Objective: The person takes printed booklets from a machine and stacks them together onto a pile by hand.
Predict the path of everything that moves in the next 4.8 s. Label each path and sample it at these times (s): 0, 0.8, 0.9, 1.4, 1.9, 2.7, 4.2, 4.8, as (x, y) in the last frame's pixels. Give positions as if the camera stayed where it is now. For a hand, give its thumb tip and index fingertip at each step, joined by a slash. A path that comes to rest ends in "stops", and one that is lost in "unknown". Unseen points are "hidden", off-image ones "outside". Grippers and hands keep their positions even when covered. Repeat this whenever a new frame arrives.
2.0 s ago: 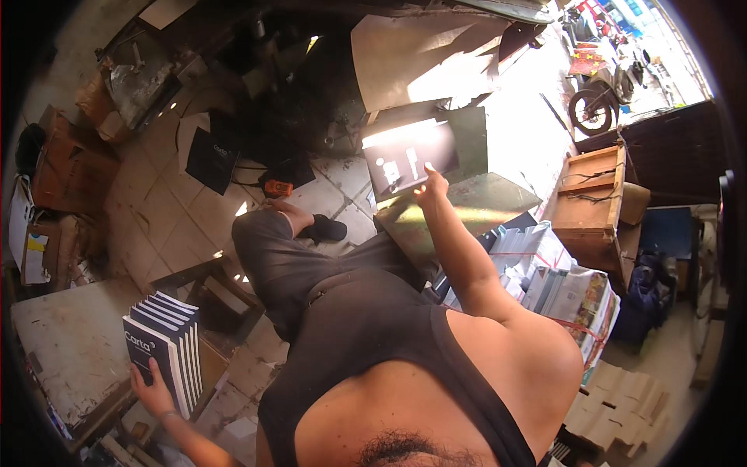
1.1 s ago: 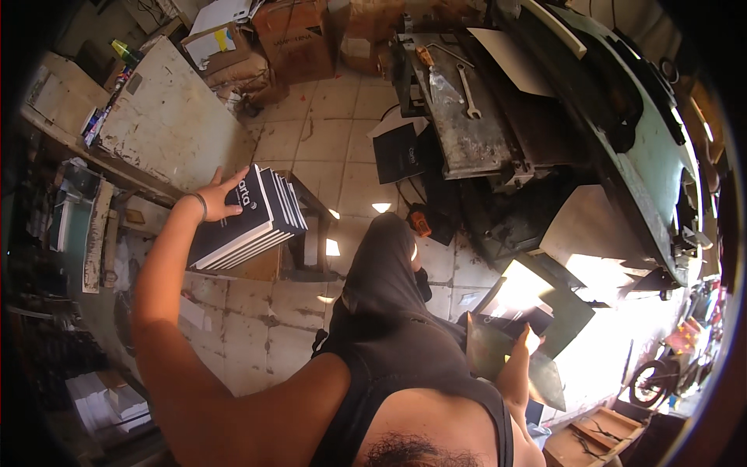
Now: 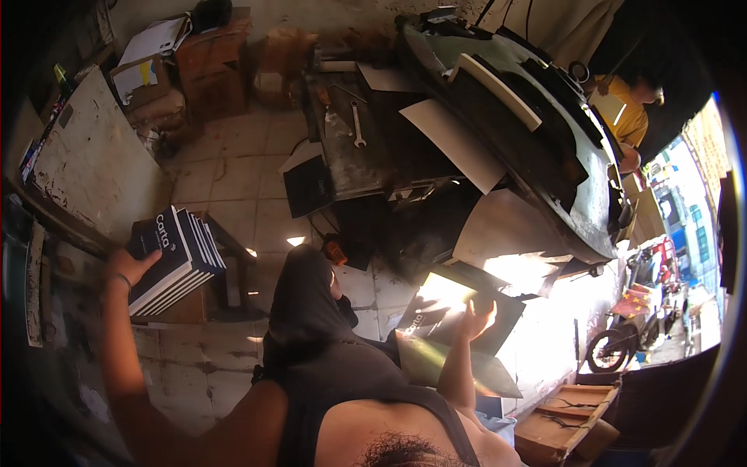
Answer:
dark Carta booklet: hidden (493, 188) (493, 194) (531, 216) (543, 217) (441, 304) (436, 315) (436, 315)
left hand: (158, 256)/(135, 257) (163, 252)/(158, 216) (161, 256)/(160, 217) (159, 250)/(150, 208) (296, 314)/(295, 285) (318, 333)/(317, 299) stops
right hand: (470, 301)/(494, 301) (532, 181)/(524, 162) (530, 181)/(522, 162) (552, 203)/(544, 186) (559, 223)/(552, 204) (449, 313)/(450, 298) (437, 300)/(461, 312) (433, 319)/(453, 323)

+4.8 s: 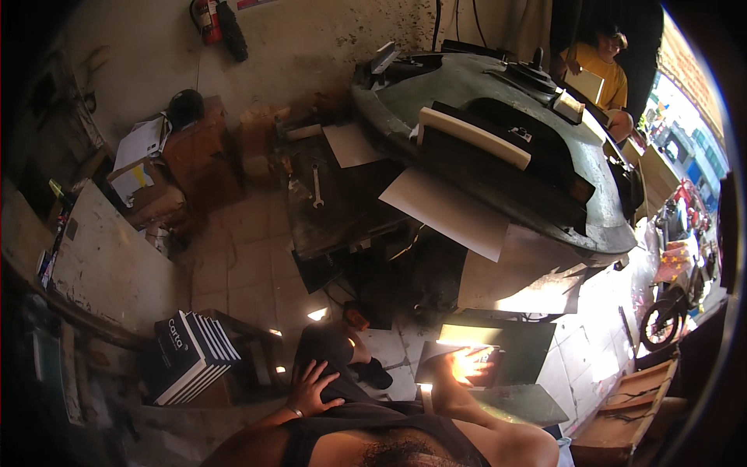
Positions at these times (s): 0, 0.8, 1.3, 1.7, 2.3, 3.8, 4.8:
dark Carta booklet: hidden (504, 242) (544, 253) (539, 262) (465, 367) (455, 375) (455, 375)
right hand: (467, 360)/(487, 359) (519, 219)/(517, 201) (557, 221)/(549, 200) (541, 278)/(539, 271) (485, 370)/(521, 371) (426, 385)/(423, 372) (459, 273)/(468, 257)

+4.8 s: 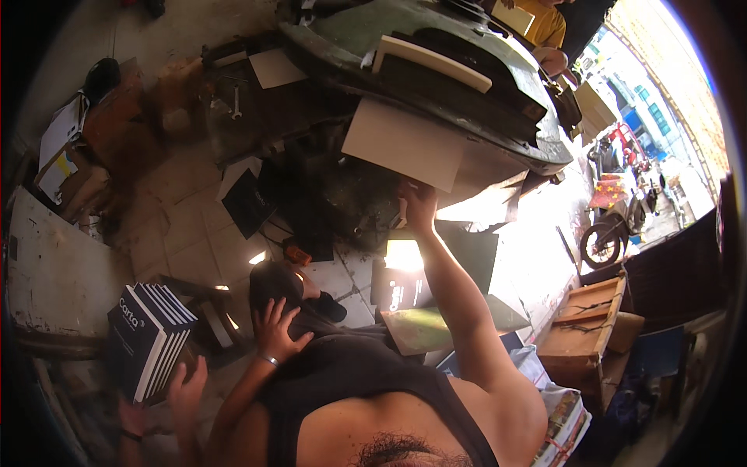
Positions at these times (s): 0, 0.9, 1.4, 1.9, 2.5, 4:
dark Carta booklet: hidden (483, 164) (468, 184) (417, 281) stops
right hand: (397, 188)/(404, 173) (488, 135)/(479, 116) (459, 205)/(460, 206) (431, 279)/(426, 264) (430, 291)/(461, 270) (419, 265)/(447, 268)

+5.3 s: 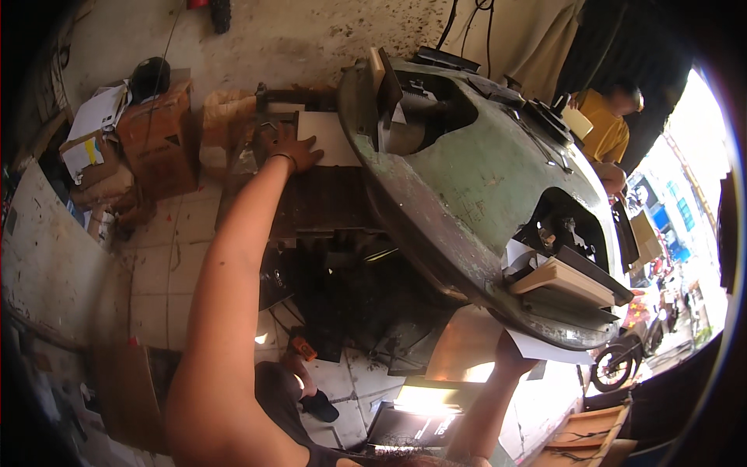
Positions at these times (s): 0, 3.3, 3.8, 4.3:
dark Carta booklet: (546, 347) (423, 451) outside outside
dark Carta booklet: hidden hidden (482, 295) (523, 324)
left hand: (322, 153)/(313, 138) (298, 423)/(296, 404) stops
right hand: (541, 327)/(543, 313) (438, 412)/(478, 400) (484, 286)/(491, 270) (528, 287)/(534, 267)

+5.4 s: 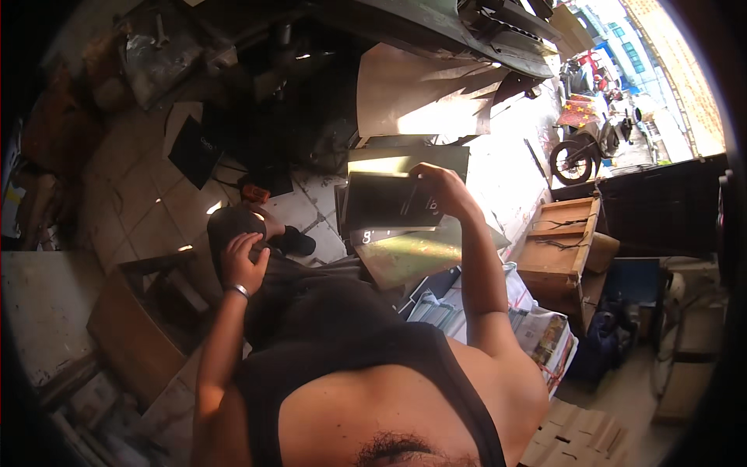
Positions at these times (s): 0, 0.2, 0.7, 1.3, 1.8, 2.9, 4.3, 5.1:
dark Carta booklet: (393, 200) (387, 209) (385, 209) (381, 210) (381, 210) (381, 210) (381, 210) hidden
dark Carta booklet: hidden hidden hidden hidden hidden (413, 48) (419, 160) (396, 216)
left hand: (265, 250)/(260, 237) (265, 252)/(259, 238) (264, 251)/(258, 237) (262, 252)/(255, 238) (271, 250)/(263, 238) (274, 238)/(266, 228) (264, 250)/(258, 239) (265, 249)/(259, 236)
right hand: (429, 178)/(423, 163) (415, 203)/(427, 175) (406, 223)/(438, 195) (364, 214)/(417, 189) (370, 210)/(420, 190) (437, 25)/(425, 12) (437, 178)/(439, 171) (408, 226)/(448, 198)

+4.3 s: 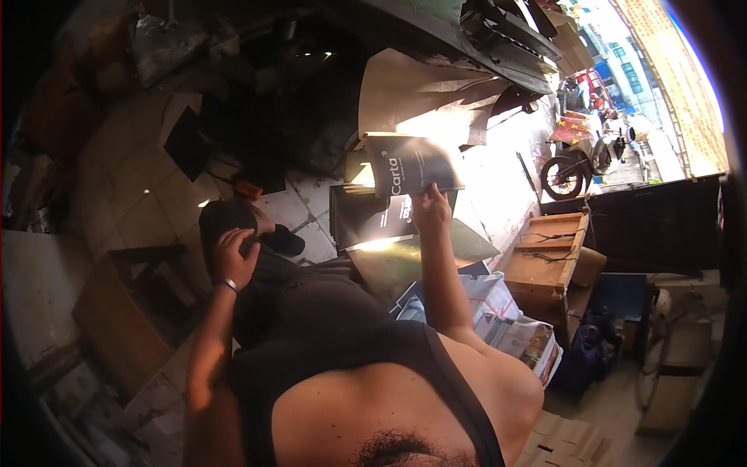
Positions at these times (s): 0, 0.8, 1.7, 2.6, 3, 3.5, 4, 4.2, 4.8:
dark Carta booklet: (412, 166) (387, 220) (383, 221) (383, 225) (383, 225) (383, 225) (383, 225) (383, 225) hidden
dark Carta booklet: hidden hidden hidden hidden (403, 65) (444, 80) (457, 87) (442, 103) (387, 218)
right hand: (429, 184)/(431, 178) (397, 231)/(438, 205) (386, 221)/(421, 218) (381, 146)/(386, 134) (412, 43)/(408, 33) (455, 53)/(446, 37) (453, 82)/(447, 69) (434, 121)/(432, 116) (417, 199)/(411, 181)

